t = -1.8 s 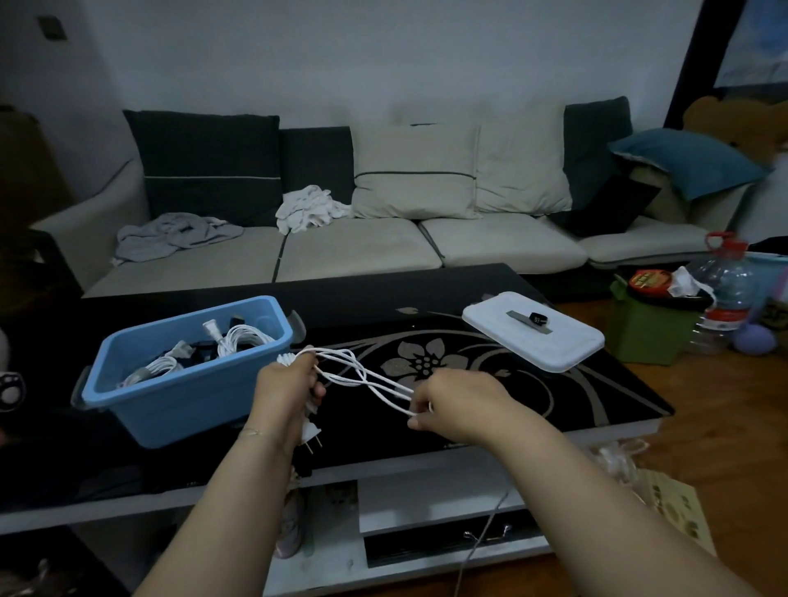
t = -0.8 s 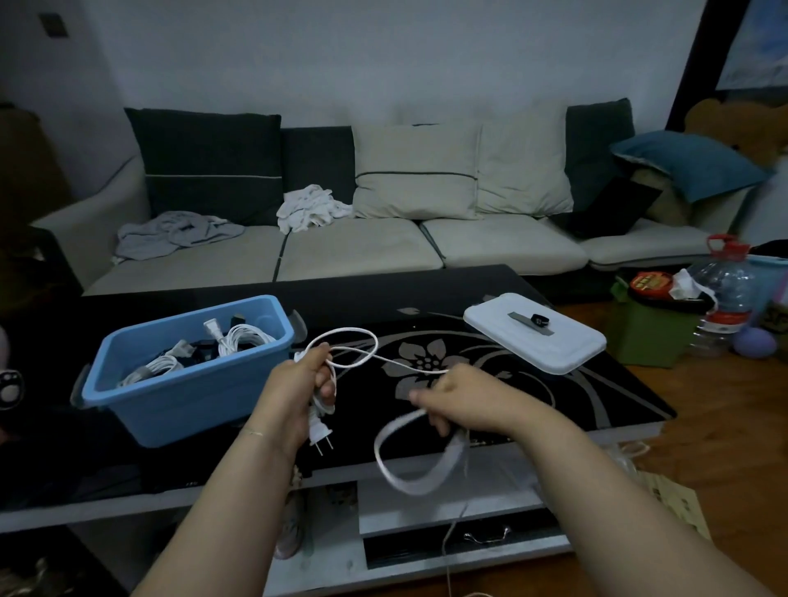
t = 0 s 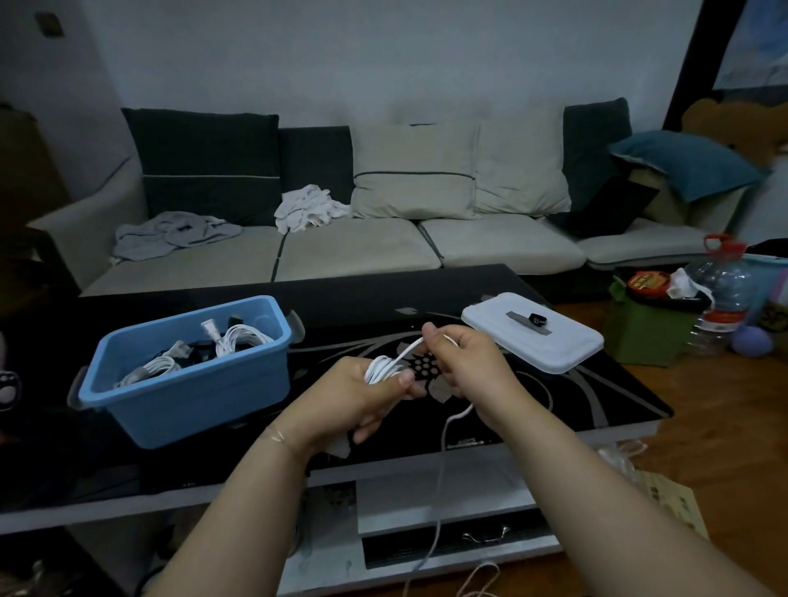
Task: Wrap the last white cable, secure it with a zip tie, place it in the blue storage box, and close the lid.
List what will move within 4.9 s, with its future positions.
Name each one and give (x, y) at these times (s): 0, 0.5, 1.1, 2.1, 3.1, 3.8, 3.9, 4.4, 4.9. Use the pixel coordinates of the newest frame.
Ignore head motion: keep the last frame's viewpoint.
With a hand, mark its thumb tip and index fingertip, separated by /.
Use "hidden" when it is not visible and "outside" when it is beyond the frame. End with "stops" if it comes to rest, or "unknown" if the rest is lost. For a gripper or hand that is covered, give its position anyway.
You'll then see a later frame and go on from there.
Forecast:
white power cable: (387, 368) (364, 368) (351, 353) (400, 398) (355, 368) (353, 344) (360, 352) (406, 389) (390, 392)
left hand: (413, 368)/(423, 389) (363, 325)/(401, 326) (357, 319)/(381, 365) (426, 413)/(433, 413) (370, 340)/(380, 322) (375, 340)/(373, 316) (386, 342)/(394, 364) (436, 394)/(433, 406) (387, 336)/(443, 397)
right hand: (420, 324)/(416, 350) (381, 375)/(363, 383) (365, 402)/(379, 428) (404, 387)/(422, 377) (379, 389)/(370, 405) (376, 399)/(373, 424) (384, 384)/(393, 409) (410, 362)/(411, 364) (405, 347)/(395, 370)

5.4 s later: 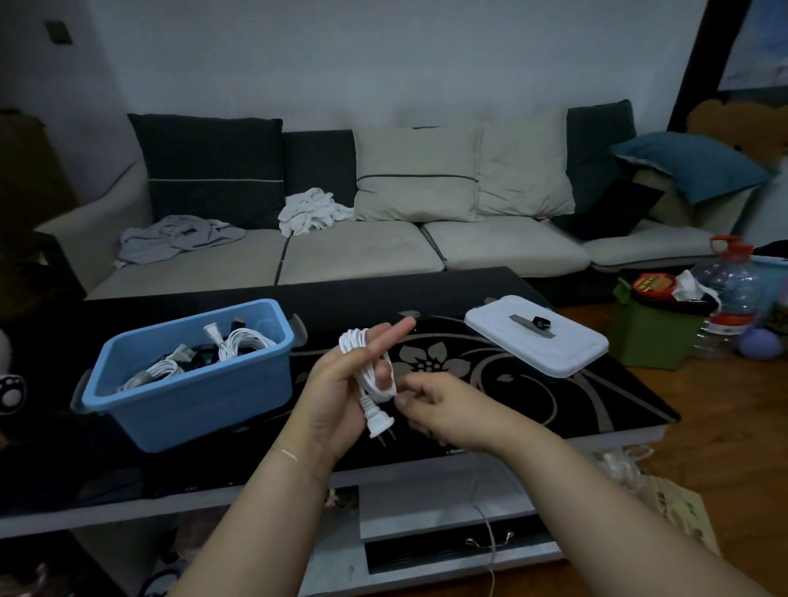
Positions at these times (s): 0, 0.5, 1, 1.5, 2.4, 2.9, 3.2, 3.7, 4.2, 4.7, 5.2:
white power cable: (368, 372) (357, 356) (390, 378) (413, 391) (372, 366) (412, 390) (395, 375) (354, 375) (366, 358) (416, 386) (373, 378)
left hand: (379, 346)/(394, 327) (372, 335)/(372, 316) (425, 364)/(420, 404) (409, 342)/(456, 391) (360, 318)/(382, 311) (441, 395)/(436, 408) (400, 328)/(439, 373) (352, 336)/(375, 329) (391, 347)/(408, 357) (455, 387)/(458, 392) (379, 342)/(395, 333)
right hand: (394, 395)/(378, 399) (378, 408)/(400, 428) (399, 371)/(411, 398) (437, 336)/(432, 351) (377, 416)/(390, 434) (445, 336)/(439, 349) (425, 354)/(414, 369) (385, 404)/(407, 424) (393, 406)/(402, 416) (438, 355)/(438, 360) (395, 400)/(400, 398)

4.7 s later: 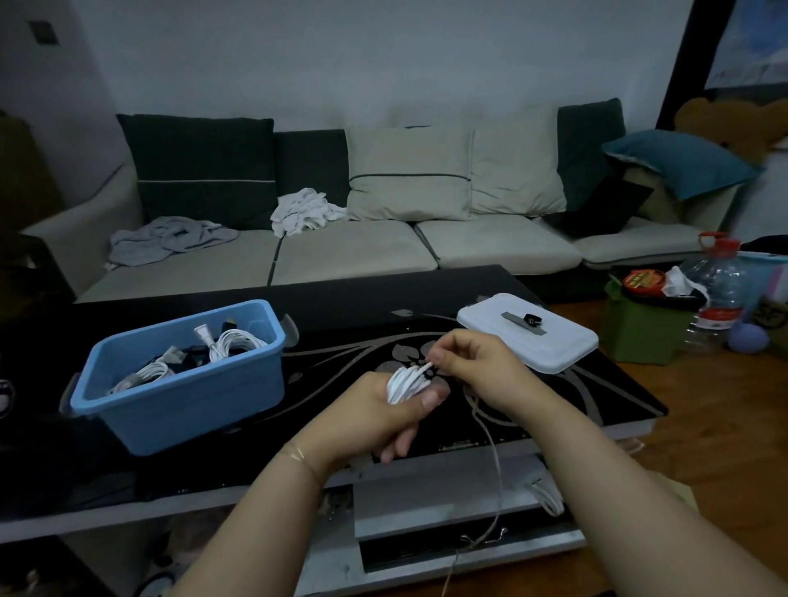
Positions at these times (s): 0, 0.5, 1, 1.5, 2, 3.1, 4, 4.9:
white power cable: (406, 384) (363, 377) (357, 356) (400, 389) (387, 382) (376, 374) (363, 370) (391, 392)
left hand: (444, 384)/(447, 389) (368, 341)/(385, 332) (378, 353)/(364, 321) (444, 423)/(415, 416) (416, 369)/(442, 371) (429, 409)/(390, 382) (386, 367)/(391, 330) (432, 430)/(424, 419)
right hand: (428, 353)/(427, 358) (385, 398)/(390, 396) (383, 404)/(394, 415) (399, 410)/(422, 396) (412, 349)/(420, 363) (401, 395)/(404, 408) (385, 392)/(382, 410) (391, 404)/(407, 385)

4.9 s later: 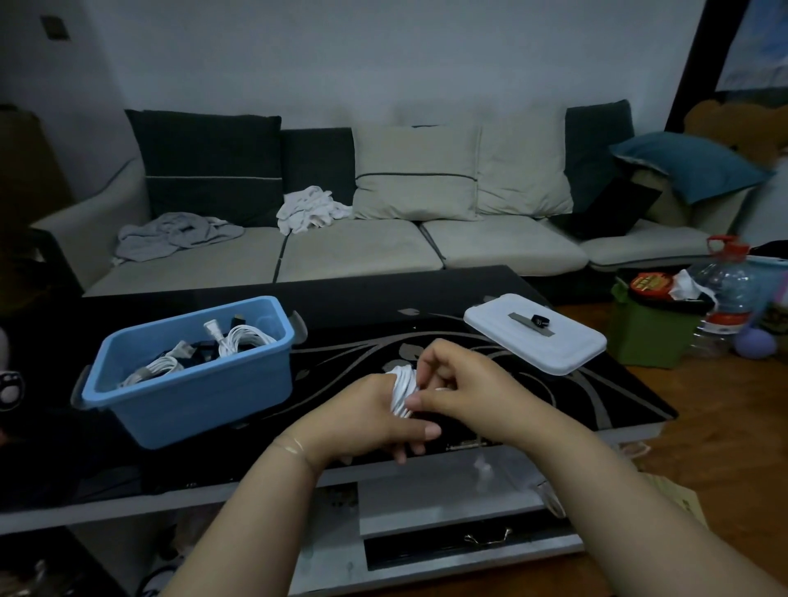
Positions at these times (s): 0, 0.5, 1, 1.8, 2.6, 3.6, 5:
white power cable: (403, 390) (392, 383) (353, 355) (404, 424) (448, 377) (436, 364) (454, 397)
small black cable tie: (540, 321) (540, 321) (540, 321) (540, 321) (540, 321) (536, 319) (459, 359)
left hand: (444, 429)/(435, 418) (418, 364)/(441, 378) (378, 364)/(370, 321) (385, 328)/(453, 423) (460, 347)/(462, 368) (429, 333)/(431, 336) (452, 348)/(464, 342)
right hand: (403, 402)/(419, 383) (428, 359)/(434, 370) (393, 411)/(371, 390) (390, 368)/(396, 382) (453, 312)/(464, 346) (525, 313)/(550, 311) (459, 343)/(462, 355)

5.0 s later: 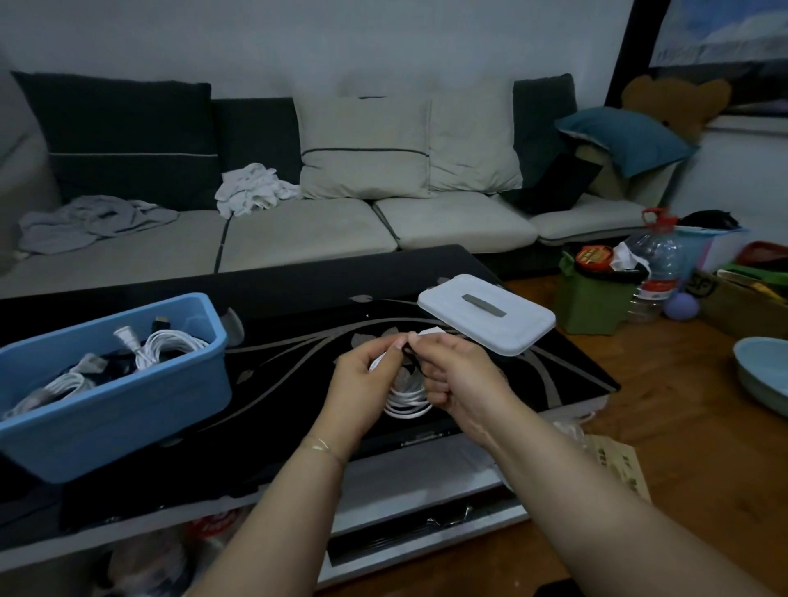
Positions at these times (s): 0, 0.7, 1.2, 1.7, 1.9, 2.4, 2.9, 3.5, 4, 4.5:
white power cable: (405, 394) (397, 393) (399, 393) (380, 387) (375, 387) (373, 383) (378, 383) (383, 402) (380, 408) (389, 413)
small black cable tie: (409, 353) (416, 344) hidden hidden hidden (366, 361) (368, 358) (380, 376) (376, 379) (386, 368)
left hand: (402, 343)/(414, 335) (397, 335)/(414, 334) (396, 341)/(409, 333) (368, 333)/(390, 355) (359, 331)/(374, 368) (351, 330)/(363, 369) (355, 330)/(373, 362) (376, 354)/(393, 373) (373, 354)/(385, 380) (385, 365)/(396, 385)
right hand: (408, 338)/(411, 351) (398, 341)/(397, 337) (393, 323)/(405, 340) (377, 343)/(372, 355) (368, 350)/(366, 360) (364, 369)/(380, 391) (373, 364)/(404, 325) (387, 374)/(384, 320) (374, 388)/(376, 331) (404, 320)/(392, 335)

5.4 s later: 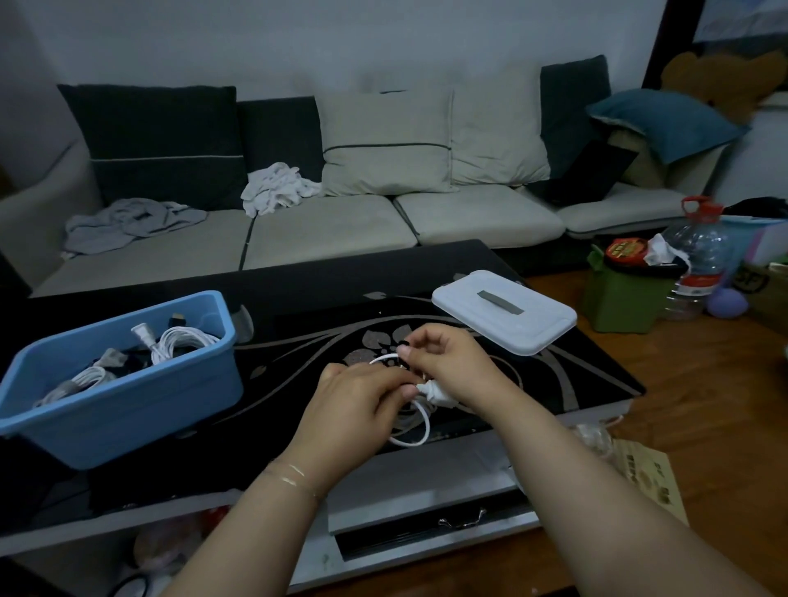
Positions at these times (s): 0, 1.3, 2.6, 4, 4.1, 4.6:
white power cable: (411, 410) (412, 425) (390, 425) (401, 422) stops
small black cable tie: (403, 348) (397, 358) (379, 375) (391, 383) stops
left hand: (413, 381)/(423, 378) (413, 385)/(424, 386) (383, 374)/(401, 373) (379, 355)/(407, 357) (385, 364)/(407, 362) (381, 363)/(397, 359)
right hand: (396, 350)/(403, 353) (389, 356)/(396, 359) (378, 395)/(382, 355) (395, 378)/(392, 363) (392, 374)/(387, 364) (386, 358)/(386, 342)

